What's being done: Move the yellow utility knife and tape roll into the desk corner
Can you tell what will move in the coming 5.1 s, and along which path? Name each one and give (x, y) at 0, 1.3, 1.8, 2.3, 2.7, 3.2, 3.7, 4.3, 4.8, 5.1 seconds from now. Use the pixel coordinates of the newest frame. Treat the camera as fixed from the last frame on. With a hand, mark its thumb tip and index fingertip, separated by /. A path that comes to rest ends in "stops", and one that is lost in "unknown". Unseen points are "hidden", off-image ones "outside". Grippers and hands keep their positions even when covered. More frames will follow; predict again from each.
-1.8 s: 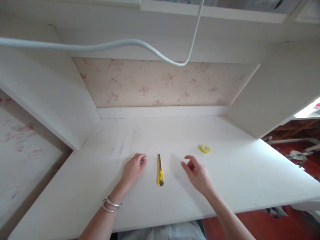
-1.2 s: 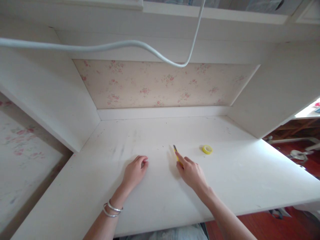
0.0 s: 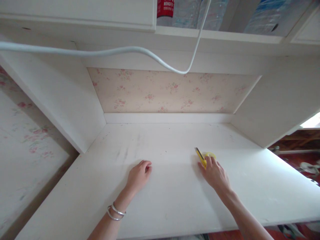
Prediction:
left hand: (150, 167)/(151, 165) (152, 168)/(155, 167) (149, 169)/(155, 172) stops
right hand: (201, 162)/(205, 159) (157, 175)/(153, 173) (157, 175)/(154, 176) (157, 175)/(154, 177) stops

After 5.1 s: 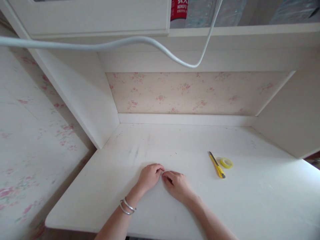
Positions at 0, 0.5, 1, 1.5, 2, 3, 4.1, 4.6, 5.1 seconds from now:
yellow tape roll: (226, 162) (226, 162) (226, 162) (226, 162) (226, 162) (226, 162) (224, 162) (213, 161) (161, 167)
yellow tape roll: (226, 165) (226, 165) (226, 165) (226, 165) (226, 165) (226, 165) hidden (213, 164) (162, 170)
left hand: (160, 169)/(165, 171) (161, 170)/(166, 171) (161, 170)/(166, 171) (161, 170)/(166, 172) (161, 170)/(166, 172) (161, 170)/(167, 172) (162, 169)/(166, 169) (163, 167)/(164, 164) (163, 164)/(165, 161)
right hand: (167, 177)/(163, 179) (167, 176)/(163, 178) (167, 176)/(163, 178) (167, 177)/(163, 179) (167, 177)/(163, 179) (167, 177)/(163, 179) (223, 164)/(220, 157) (208, 161)/(210, 154) (160, 174)/(159, 158)

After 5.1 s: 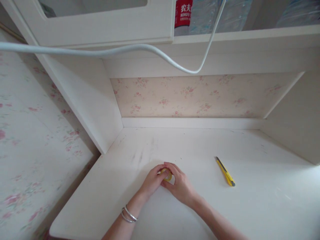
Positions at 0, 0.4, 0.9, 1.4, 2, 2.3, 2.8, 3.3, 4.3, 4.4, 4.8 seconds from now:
yellow utility knife: (226, 173) (226, 173) (226, 173) (224, 172) (222, 172) (205, 165) (159, 159) (132, 140) (131, 139) (128, 141) (128, 141)
yellow tape roll: (166, 175) (149, 157) (138, 139) stops
yellow tape roll: (167, 177) (149, 160) (138, 142) stops
left hand: (168, 171)/(170, 168) (151, 155)/(150, 153) (138, 138)/(136, 138) unknown
right hand: (165, 182)/(163, 165) (202, 172)/(201, 165) (222, 178)/(225, 171) (225, 179)/(225, 172) (223, 179)/(224, 173) (212, 169)/(208, 167) (163, 175)/(160, 164) (184, 179)/(180, 178) (181, 183)/(177, 186) (181, 183)/(176, 186) (172, 182)/(172, 185)

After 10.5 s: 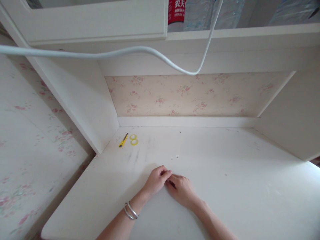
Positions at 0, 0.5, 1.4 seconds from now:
yellow utility knife: (123, 141) (131, 141) (144, 143)
yellow tape roll: (133, 137) (133, 137) (153, 144)
yellow tape roll: (134, 142) (134, 142) (154, 148)
left hand: (170, 171)/(167, 178) (136, 141)/(134, 138) (155, 151)/(154, 145)
right hand: (170, 183)/(167, 185) (199, 189)/(195, 189) (197, 187)/(192, 187)

